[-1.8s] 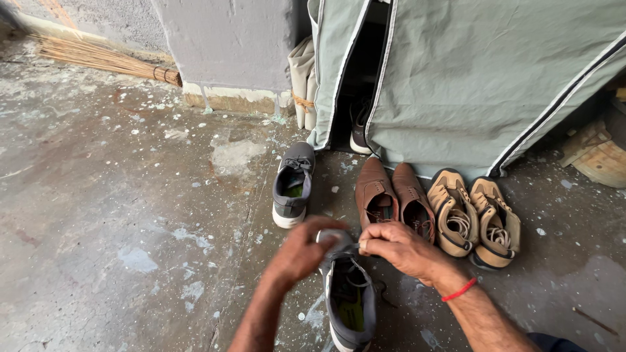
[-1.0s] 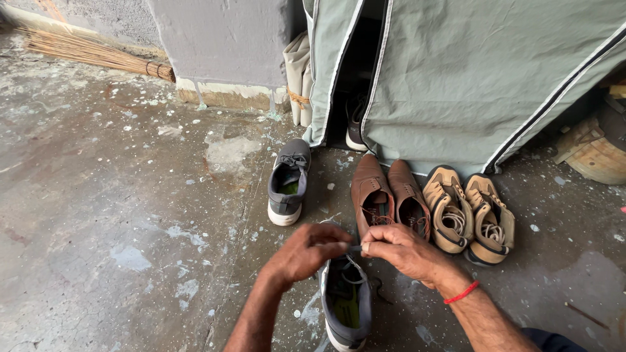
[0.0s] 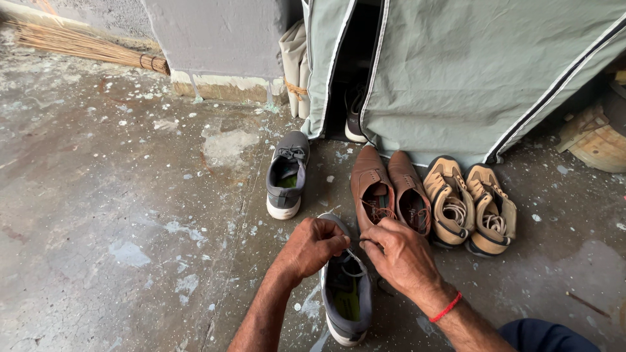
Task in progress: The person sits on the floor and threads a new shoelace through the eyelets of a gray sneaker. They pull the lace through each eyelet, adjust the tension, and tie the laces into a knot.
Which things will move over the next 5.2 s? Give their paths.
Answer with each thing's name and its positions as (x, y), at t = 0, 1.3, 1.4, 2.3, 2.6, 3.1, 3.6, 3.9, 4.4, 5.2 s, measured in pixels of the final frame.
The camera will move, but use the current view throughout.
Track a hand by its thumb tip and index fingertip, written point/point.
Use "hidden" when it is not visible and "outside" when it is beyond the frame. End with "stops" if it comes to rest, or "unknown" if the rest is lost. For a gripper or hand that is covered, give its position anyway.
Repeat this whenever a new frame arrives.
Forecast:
gray shoelace: (352, 253) (353, 258) (353, 258) (351, 256) (350, 257) (350, 260) (343, 256) (342, 256) (329, 256) (327, 265)
left hand: (347, 243)/(343, 251) (353, 271)/(348, 259) (354, 271)/(348, 259) (345, 266)/(344, 253) (347, 263)/(343, 252) (339, 267)/(338, 257) (339, 271)/(338, 260) (340, 272)/(339, 261) (315, 272)/(320, 270) (321, 271)/(322, 271)
right hand: (364, 248)/(366, 238) (361, 253)/(358, 252) (360, 253)/(358, 251) (356, 257)/(354, 256) (356, 258)/(356, 260) (357, 268)/(362, 257) (353, 264)/(348, 257) (352, 267)/(347, 263) (350, 268)/(348, 266) (341, 267)/(344, 267)

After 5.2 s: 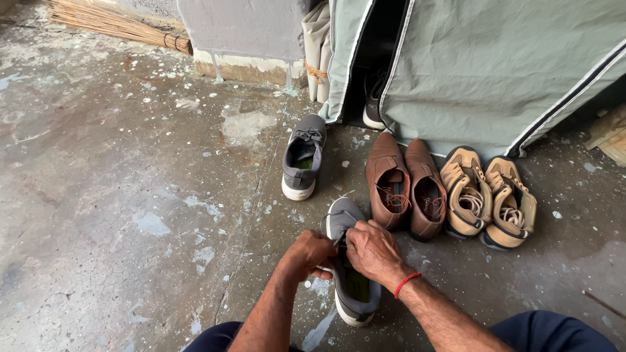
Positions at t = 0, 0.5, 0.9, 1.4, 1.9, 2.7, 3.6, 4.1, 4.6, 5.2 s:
gray shoelace: (339, 244) (341, 245) (341, 239) (332, 237) (321, 248) (334, 244) (333, 244) (338, 240) (340, 243) (347, 239)
left hand: (333, 250)/(334, 250) (337, 249)/(337, 247) (334, 248)/(334, 249) (310, 243)/(312, 248) (260, 246)/(255, 253) (298, 252)/(297, 256) (294, 249)/(287, 249) (324, 249)/(324, 247) (318, 251)/(321, 253) (330, 246)/(334, 243)
right hand: (353, 247)/(356, 248) (351, 248)/(352, 245) (356, 253)/(357, 234) (377, 244)/(377, 230) (379, 243)/(379, 228) (374, 246)/(376, 231) (373, 246)/(377, 232) (369, 247)/(375, 232) (371, 248)/(375, 234) (360, 241)/(361, 236)

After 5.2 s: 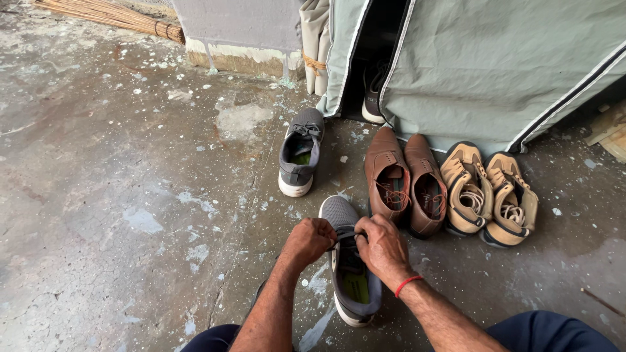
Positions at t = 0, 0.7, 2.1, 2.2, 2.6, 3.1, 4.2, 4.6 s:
left hand: (329, 244)/(333, 241) (330, 241)/(334, 238) (330, 241)/(335, 237) (331, 242)/(335, 236) (333, 237)/(339, 234) (333, 236)/(339, 231) (348, 239)/(346, 238) (348, 237)/(347, 236)
right hand: (359, 238)/(360, 234) (362, 240)/(363, 234) (375, 235)/(372, 233) (375, 236)/(370, 234) (363, 230)/(355, 233) (353, 234)/(354, 231) (369, 229)/(361, 226) (365, 236)/(360, 233)

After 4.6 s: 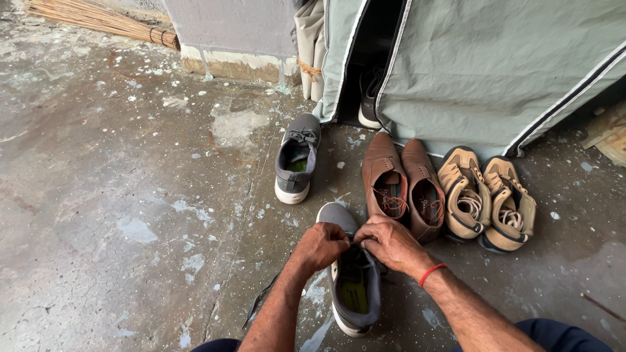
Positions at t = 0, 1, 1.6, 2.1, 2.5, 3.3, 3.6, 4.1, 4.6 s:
gray shoelace: (353, 245) (354, 245) (355, 245) (360, 244) (357, 245) (351, 244) (347, 245) (343, 248) (339, 251)
left hand: (346, 246)/(344, 244) (347, 242)/(347, 242) (350, 241)/(348, 238) (352, 245)/(349, 243) (348, 243)/(353, 240) (335, 251)/(329, 251) (328, 260)/(330, 255) (322, 257)/(322, 256) (305, 257)/(305, 261)
right hand: (363, 244)/(358, 241) (360, 244)/(357, 242) (364, 246)/(358, 241) (372, 243)/(372, 240) (372, 244)/(366, 242) (365, 241)/(364, 243) (364, 242)/(362, 245) (358, 256)/(362, 243) (369, 259)/(370, 244)

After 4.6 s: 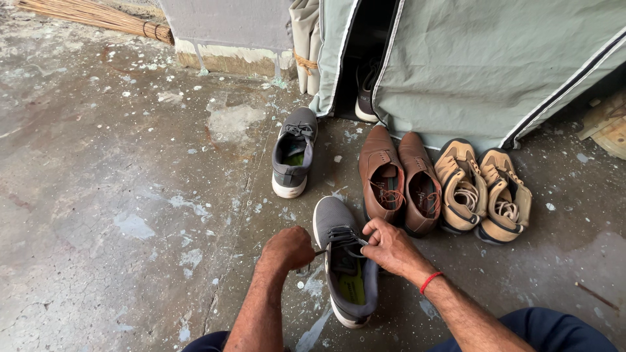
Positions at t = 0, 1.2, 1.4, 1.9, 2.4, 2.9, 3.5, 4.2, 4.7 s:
gray shoelace: (336, 243) (342, 238) (340, 237) (340, 238) (325, 238) (320, 224) (331, 225) (351, 191) (360, 193)
left hand: (303, 250)/(303, 254) (328, 243)/(314, 246) (317, 243)/(324, 247) (327, 243)/(317, 245) (322, 223)/(311, 225) (326, 192)/(317, 205) (314, 176)/(310, 186) (339, 238)/(347, 238) (344, 225)/(347, 232)
right hand: (366, 250)/(367, 235) (361, 249)/(365, 235) (360, 248)/(365, 234) (359, 250)/(363, 233) (336, 244)/(331, 239) (325, 243)/(324, 247) (333, 211)/(326, 218) (364, 168)/(346, 174) (384, 165)/(369, 173)

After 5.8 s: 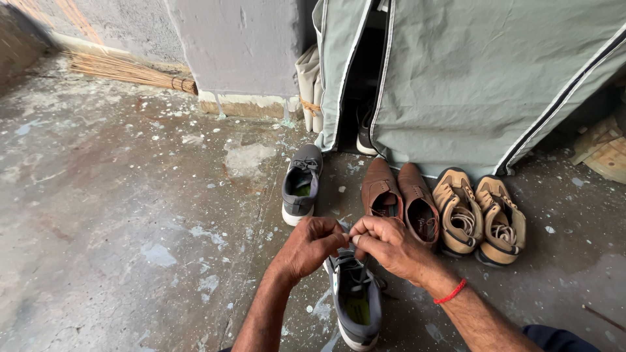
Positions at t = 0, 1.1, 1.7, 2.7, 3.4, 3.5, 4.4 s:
gray sneaker with white sole: (353, 287) (353, 287) (353, 287) (353, 287) (353, 287) (353, 287) (346, 276)
gray shoelace: (350, 247) (359, 243) (372, 247) (368, 257) (366, 260) (364, 258) (359, 258)
left hand: (346, 238)/(342, 247) (323, 227)/(324, 233) (329, 215)/(327, 205) (367, 243)/(363, 252) (365, 240)/(360, 249) (366, 237)/(360, 246) (364, 270)/(363, 270)
right hand: (356, 238)/(351, 244) (387, 253)/(383, 262) (390, 246)/(387, 255) (375, 262)/(378, 244) (374, 254)/(377, 251) stops

